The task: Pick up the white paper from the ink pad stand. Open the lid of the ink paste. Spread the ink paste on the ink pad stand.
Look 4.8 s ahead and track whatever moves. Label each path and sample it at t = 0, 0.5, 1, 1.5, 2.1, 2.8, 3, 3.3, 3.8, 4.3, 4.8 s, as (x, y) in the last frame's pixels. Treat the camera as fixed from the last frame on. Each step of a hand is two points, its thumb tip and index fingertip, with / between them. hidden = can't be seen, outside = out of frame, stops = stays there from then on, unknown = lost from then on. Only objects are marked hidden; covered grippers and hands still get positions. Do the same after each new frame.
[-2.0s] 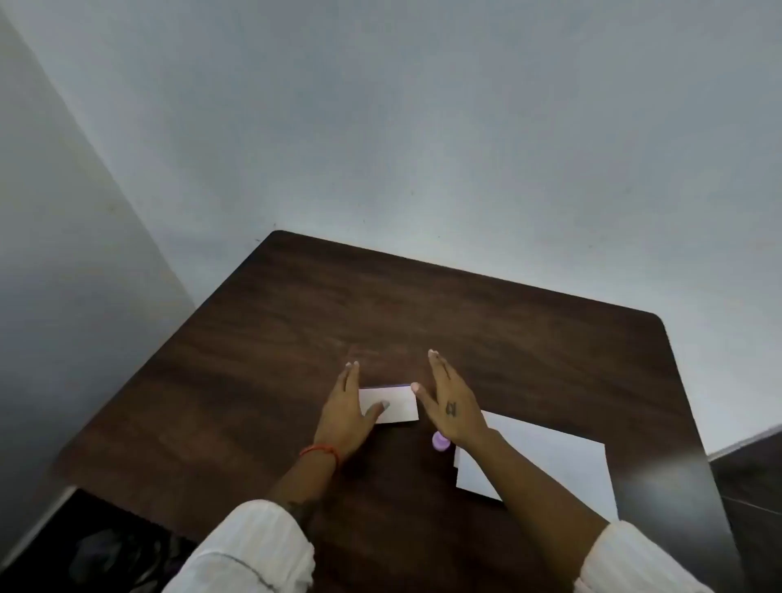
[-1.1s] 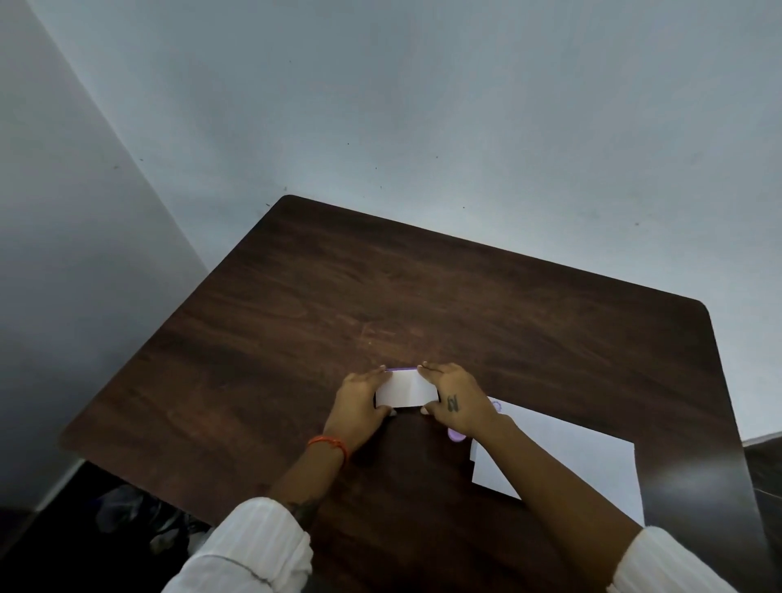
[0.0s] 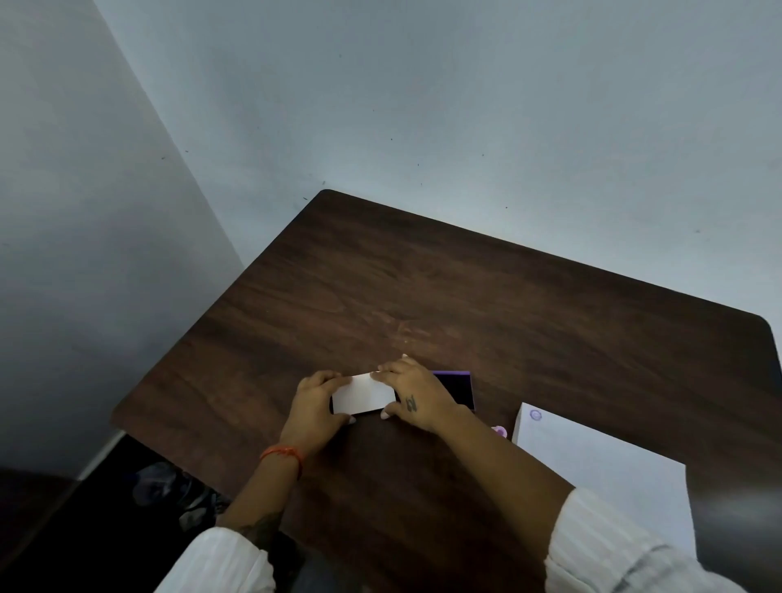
small lilac round stamp: (500, 430) (500, 430) (499, 434) (500, 425) (496, 433) (509, 428) (516, 427) (513, 423) (502, 411) (459, 397) (439, 405)
round lilac stamp cap: (494, 443) (494, 443) (492, 437) (491, 431) (487, 438) (475, 438) (472, 445) stops
left hand: (351, 416)/(345, 372) (423, 404)/(415, 343) (494, 446)/(496, 415) (495, 441)/(493, 418) (486, 445)/(486, 423) (476, 450)/(477, 425) (471, 456)/(472, 427) (450, 431)/(445, 394) (435, 406)/(422, 358) (446, 425)/(424, 365) (446, 419)/(428, 370)
right hand: (383, 410)/(374, 366) (421, 372)/(432, 331) (498, 419)/(488, 427) (495, 427)/(494, 418) (492, 428)/(497, 421) (513, 431)/(504, 421) (518, 435)/(514, 425) (517, 430)/(515, 420) (508, 417)/(504, 400) (465, 400)/(456, 392) (449, 417)/(434, 387)

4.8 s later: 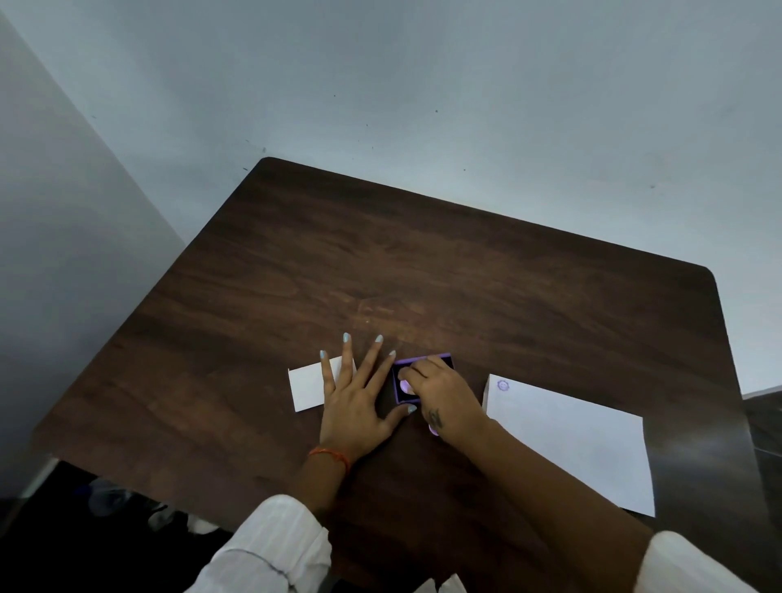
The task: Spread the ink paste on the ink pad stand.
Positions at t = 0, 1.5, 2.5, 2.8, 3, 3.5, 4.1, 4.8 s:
small lilac round stamp: (407, 385) (413, 382) (418, 373) (418, 372) (429, 384) (425, 384) (442, 374) (441, 376)
right hand: (417, 397)/(401, 367) (422, 382)/(409, 365) (426, 365)/(419, 359) (428, 371)/(418, 362) (440, 377)/(427, 376) (430, 376)/(423, 367) (449, 368)/(440, 369) (446, 371)/(436, 367)

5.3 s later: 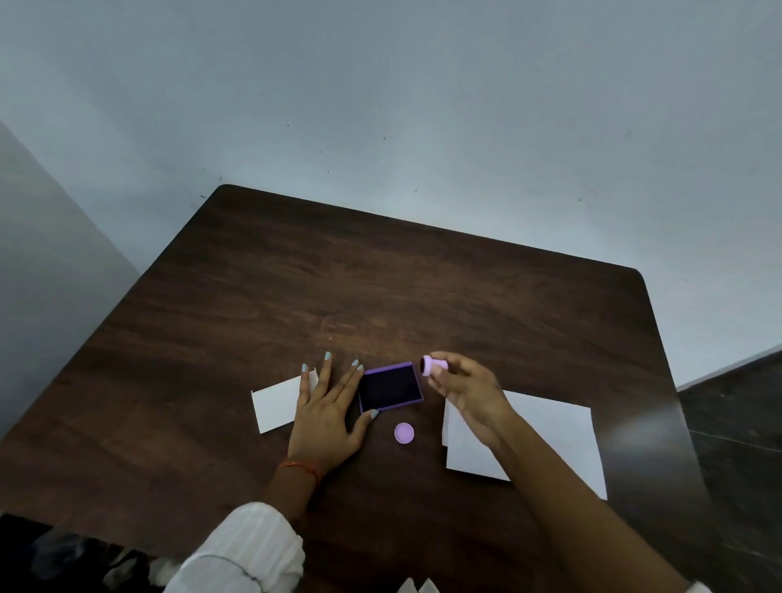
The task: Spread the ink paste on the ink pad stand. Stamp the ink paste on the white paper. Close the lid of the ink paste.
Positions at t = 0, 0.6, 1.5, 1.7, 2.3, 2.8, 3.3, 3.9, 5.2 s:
small lilac round stamp: (433, 366) (493, 407) (495, 390) (488, 393) (477, 395) (474, 394) (474, 395) (530, 394) (441, 429)
left hand: (374, 407)/(361, 362) (406, 409)/(389, 364) (469, 428)/(451, 375) (470, 429)/(450, 377) (473, 429)/(452, 376) (471, 429)/(452, 376) (472, 427)/(451, 375) (472, 422)/(451, 365) (419, 440)/(418, 414)
right hand: (430, 371)/(427, 357) (500, 415)/(489, 398) (492, 385)/(493, 380) (487, 389)/(486, 384) (472, 401)/(474, 381) (472, 400)/(473, 380) (477, 404)/(474, 385) (530, 398)/(522, 388) (435, 429)/(436, 414)

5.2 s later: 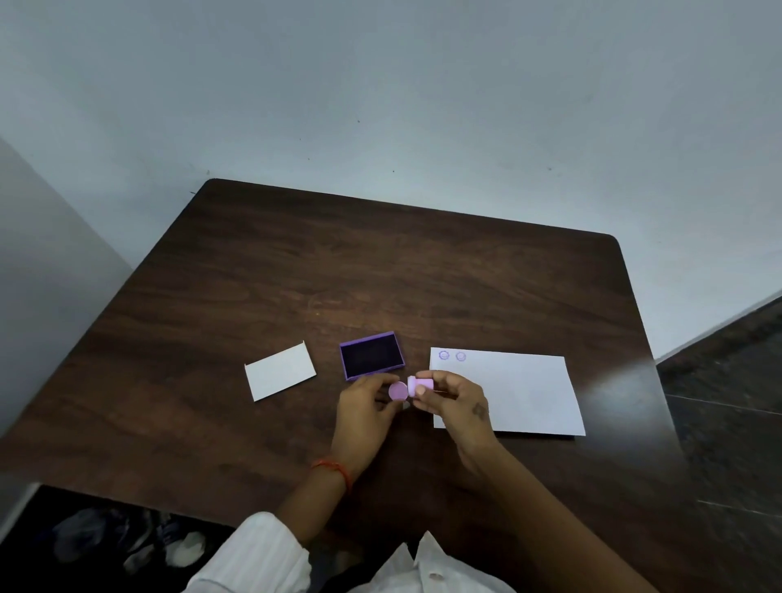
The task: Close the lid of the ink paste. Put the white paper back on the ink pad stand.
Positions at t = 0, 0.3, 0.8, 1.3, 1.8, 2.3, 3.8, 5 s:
white rectangular ink pad cover: (280, 372) (280, 372) (280, 372) (280, 372) (280, 372) (280, 372) (280, 372) (344, 329)
left hand: (401, 398)/(398, 375) (406, 401)/(404, 374) (406, 403)/(403, 376) (405, 402)/(403, 378) (408, 400)/(405, 378) (408, 392)/(408, 372) (293, 376)/(267, 334) (329, 345)/(306, 306)
right hand: (414, 386)/(414, 374) (408, 388)/(408, 376) (407, 388)/(404, 375) (410, 386)/(409, 369) (412, 380)/(410, 378) (401, 385)/(406, 372) (312, 364)/(320, 310) (362, 337)/(354, 299)

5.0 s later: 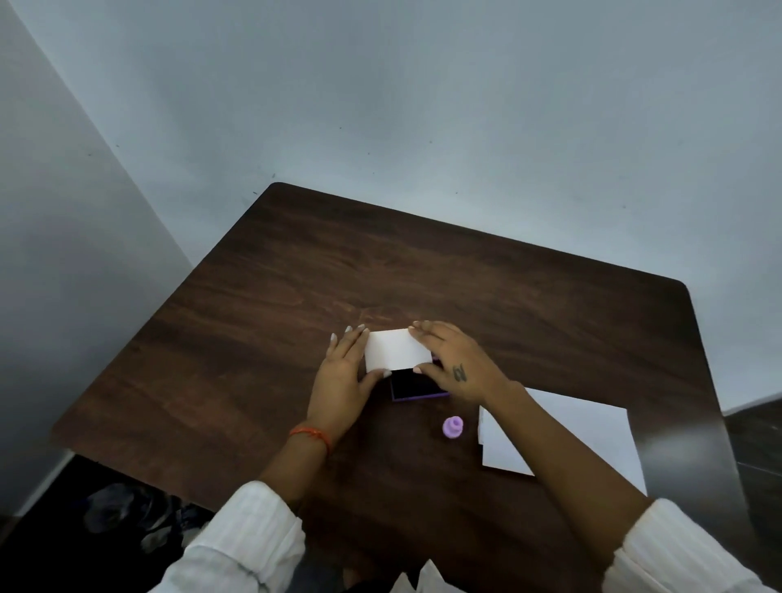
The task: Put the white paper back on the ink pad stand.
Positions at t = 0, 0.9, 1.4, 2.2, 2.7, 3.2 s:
white rectangular ink pad cover: (398, 350) (424, 383) stops
left hand: (382, 364)/(364, 322) (410, 401)/(388, 359) (410, 400)/(389, 362) (408, 400)/(382, 364) (407, 400)/(386, 367) (409, 400)/(388, 367)
right hand: (416, 361)/(411, 321) (441, 395)/(436, 356) (440, 396)/(434, 359) (440, 398)/(434, 366) (440, 399)/(436, 367) (440, 399)/(441, 354)

